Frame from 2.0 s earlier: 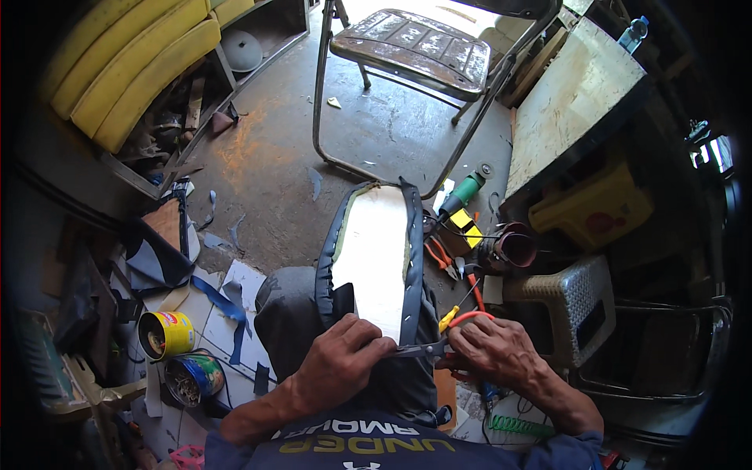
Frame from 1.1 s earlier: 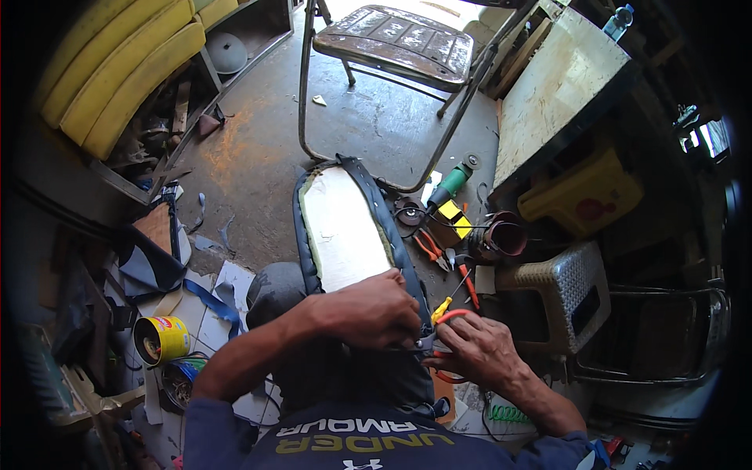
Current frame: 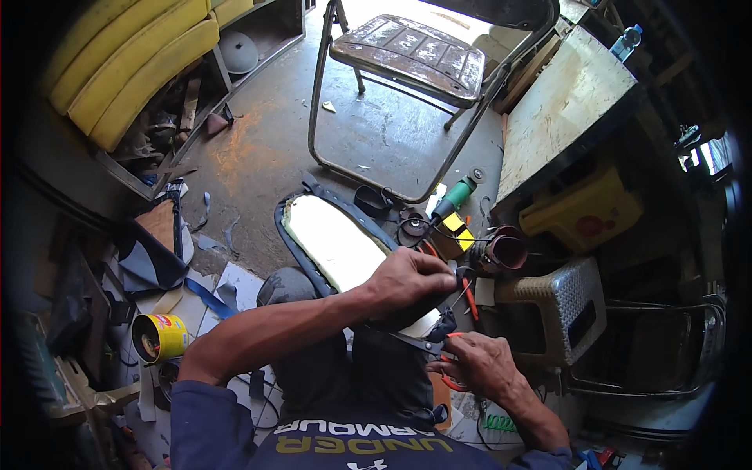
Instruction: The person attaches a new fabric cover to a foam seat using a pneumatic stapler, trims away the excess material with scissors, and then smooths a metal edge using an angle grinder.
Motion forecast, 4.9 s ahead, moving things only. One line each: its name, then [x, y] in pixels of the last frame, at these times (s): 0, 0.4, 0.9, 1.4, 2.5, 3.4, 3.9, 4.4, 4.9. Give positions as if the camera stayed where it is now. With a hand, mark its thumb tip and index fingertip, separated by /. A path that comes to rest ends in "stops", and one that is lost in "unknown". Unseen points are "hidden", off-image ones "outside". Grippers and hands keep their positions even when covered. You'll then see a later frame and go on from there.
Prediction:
wood-backed foam pad with black cover: [347, 256] [346, 254] [383, 234] [375, 223] [352, 256] [374, 281] [368, 285] [362, 289] [345, 297]
orange-handled scissors: [439, 352] [430, 354] [413, 352] [406, 349] [401, 316] [410, 290] [434, 275] [451, 256] [454, 259]
black fabric strip: [414, 313] [415, 298] [362, 241] [176, 182] hidden hidden hidden hidden hidden
left hand: [453, 284]/[452, 281] [453, 264]/[455, 264] [374, 190]/[380, 188] [181, 181]/[160, 184] [328, 245]/[311, 190] [365, 277]/[353, 217] unknown
right hand: [431, 377]/[452, 352] [414, 372]/[442, 352] [398, 364]/[428, 355] [394, 360]/[424, 354] [393, 319]/[417, 307] [410, 285]/[436, 261] [432, 271]/[450, 256] [448, 271]/[467, 259] [449, 274]/[463, 263]

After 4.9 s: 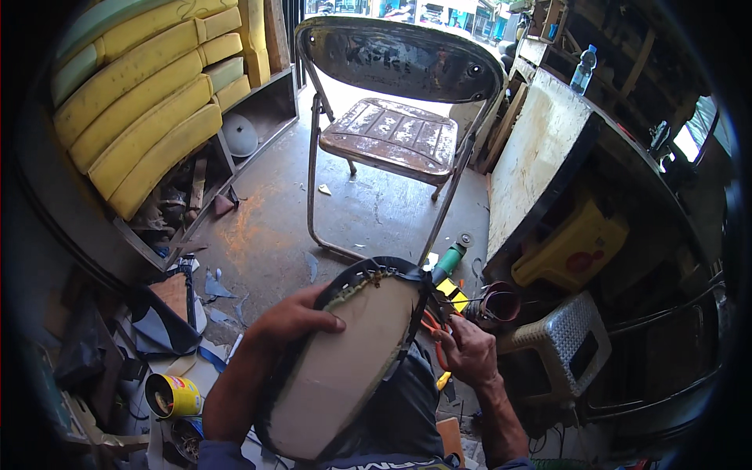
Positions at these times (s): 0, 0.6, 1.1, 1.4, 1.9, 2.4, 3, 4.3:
wood-backed foam pad with black cover: [343, 358] [381, 346] [374, 352] [374, 354] [364, 357] [360, 361] [353, 368] [352, 370]
orange-handled scissors: [439, 320] [418, 337] [414, 334] [431, 320] [439, 326] [447, 318] [455, 314] [459, 329]
left hand: [343, 328]/[357, 294] [376, 341]/[370, 297] [371, 345]/[368, 301] [369, 341]/[373, 304] [361, 333]/[364, 306] [356, 338]/[363, 313] [347, 344]/[358, 319] [350, 339]/[365, 323]
right hand: [436, 334]/[449, 322] [414, 338]/[429, 328] [416, 333]/[425, 328] [429, 331]/[444, 319] [432, 336]/[455, 318] [434, 335]/[456, 308] [451, 326]/[463, 308] [456, 333]/[463, 325]

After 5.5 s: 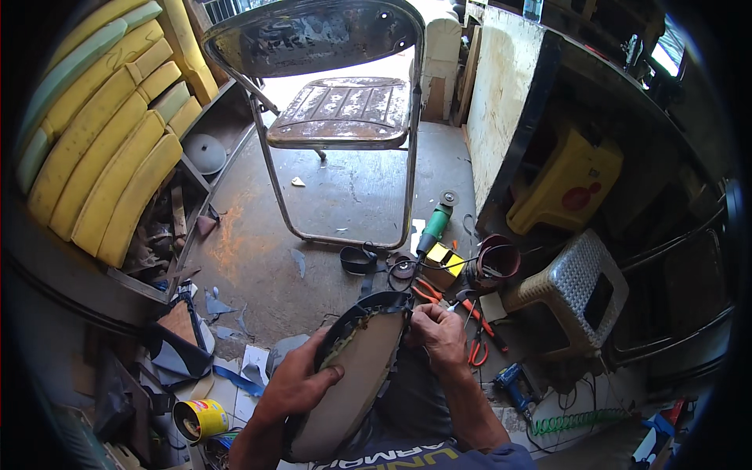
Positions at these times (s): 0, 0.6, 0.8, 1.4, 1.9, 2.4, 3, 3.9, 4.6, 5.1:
orange-handled scissors: [477, 343] [477, 343] [477, 343] [477, 343] [477, 343] [477, 343] [477, 343] [477, 343] [474, 343] [453, 367]
blue pneumatic stapler: [511, 383] [511, 383] [511, 383] [509, 380] [481, 361] [471, 361] [472, 356] [506, 363] [509, 381] [509, 381]
left hand: [340, 372]/[340, 330] [339, 369]/[342, 333] [342, 369]/[342, 332] [335, 368]/[337, 331] [340, 364]/[342, 331] [347, 367]/[349, 336] [348, 365]/[352, 335] [346, 367]/[347, 338] [390, 328]/[414, 318] [402, 326]/[410, 326]
right hand: [411, 312]/[409, 316] [402, 317]/[411, 305] [382, 348]/[390, 346] [503, 391]/[522, 365] [468, 376]/[474, 361] [464, 383]/[467, 353] [462, 379]/[470, 355] [502, 375]/[516, 353] [465, 347]/[477, 340] [445, 373]/[469, 355]

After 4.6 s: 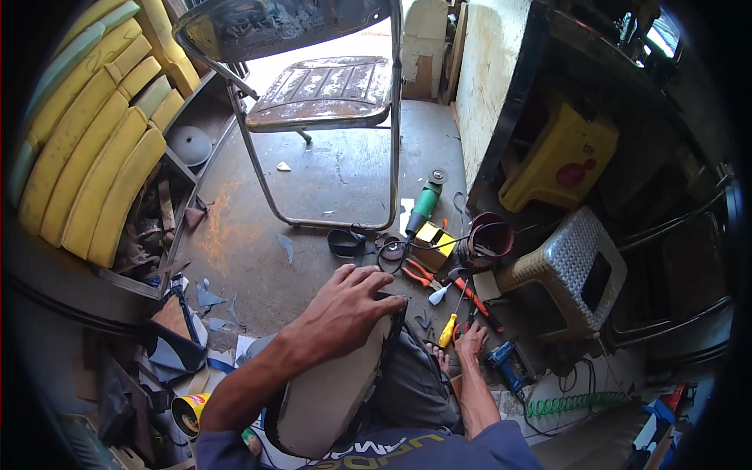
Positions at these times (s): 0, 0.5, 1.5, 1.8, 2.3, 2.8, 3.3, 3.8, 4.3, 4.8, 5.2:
wood-backed foam pad with black cover: [335, 378] [334, 373] [334, 373] [336, 366] [339, 367] [145, 329] [173, 347] stops
orange-handled scissors: [466, 327] [436, 357] [335, 370] [362, 357] [387, 302] hidden hidden hidden hidden hidden [474, 330]
rusty metal folding chair: [322, 93] [322, 93] [322, 93] [322, 93] [322, 93] [322, 93] [322, 93] [322, 93] [360, 98] [293, 106] [268, 148]
green angle grinder: [425, 202] [425, 202] [425, 202] [425, 202] [425, 202] [425, 202] [425, 202] [425, 202] [435, 208] [429, 204] [418, 245]
left hand: [376, 313]/[401, 303] [389, 311]/[398, 310] [397, 243]/[392, 243] [350, 306]/[352, 282] [348, 324]/[358, 287] [77, 327]/[73, 311] [268, 357]/[259, 346] [218, 350]/[216, 339] outside [135, 31]/[145, 31] [118, 159]/[106, 138]
right hand: [460, 330]/[472, 322] [438, 358]/[462, 339] [399, 350]/[419, 333] [420, 345]/[440, 317] [423, 308]/[422, 281] [478, 327]/[484, 319] [423, 325]/[429, 311] [414, 348]/[420, 337] [416, 226]/[433, 220] [421, 213]/[433, 222] [416, 280]/[422, 260]

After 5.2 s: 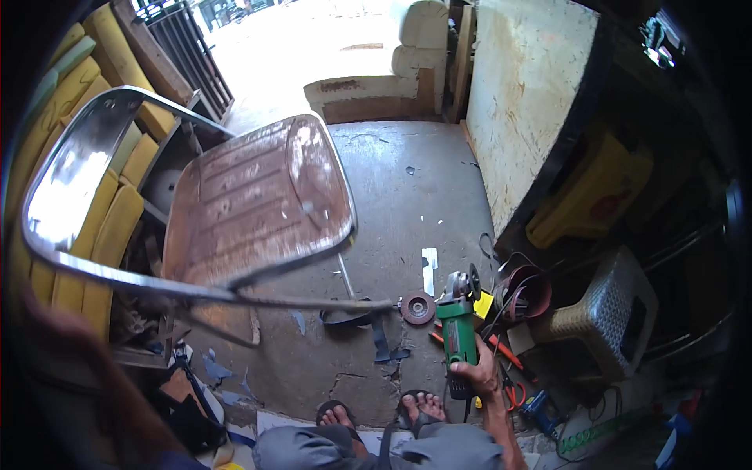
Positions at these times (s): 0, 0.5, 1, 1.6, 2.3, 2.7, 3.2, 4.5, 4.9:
green angle grinder: [458, 331] [388, 358] [396, 373] [382, 386] [386, 396] stops
left hand: [73, 277]/[53, 250] [409, 361]/[382, 320] [414, 376]/[390, 342] [406, 381]/[393, 352] [402, 373]/[390, 358] [399, 376]/[386, 363] [400, 377]/[385, 365] [400, 377]/[382, 362] [403, 374]/[388, 359]
right hand: [456, 365]/[458, 332] [410, 381]/[413, 351] [399, 330]/[413, 322] [397, 352]/[398, 348] [402, 365]/[406, 352] [416, 362]/[410, 333] [418, 360]/[417, 326] [404, 358]/[404, 349] [407, 353]/[409, 346]

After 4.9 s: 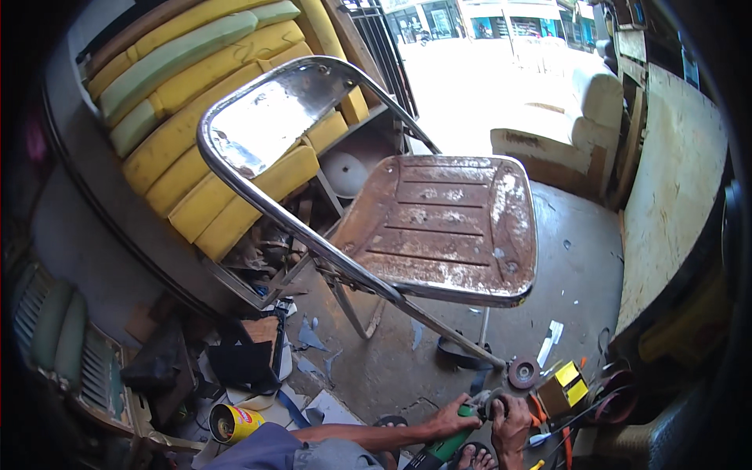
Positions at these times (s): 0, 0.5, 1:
green angle grinder: [452, 437] [455, 436] [461, 423]

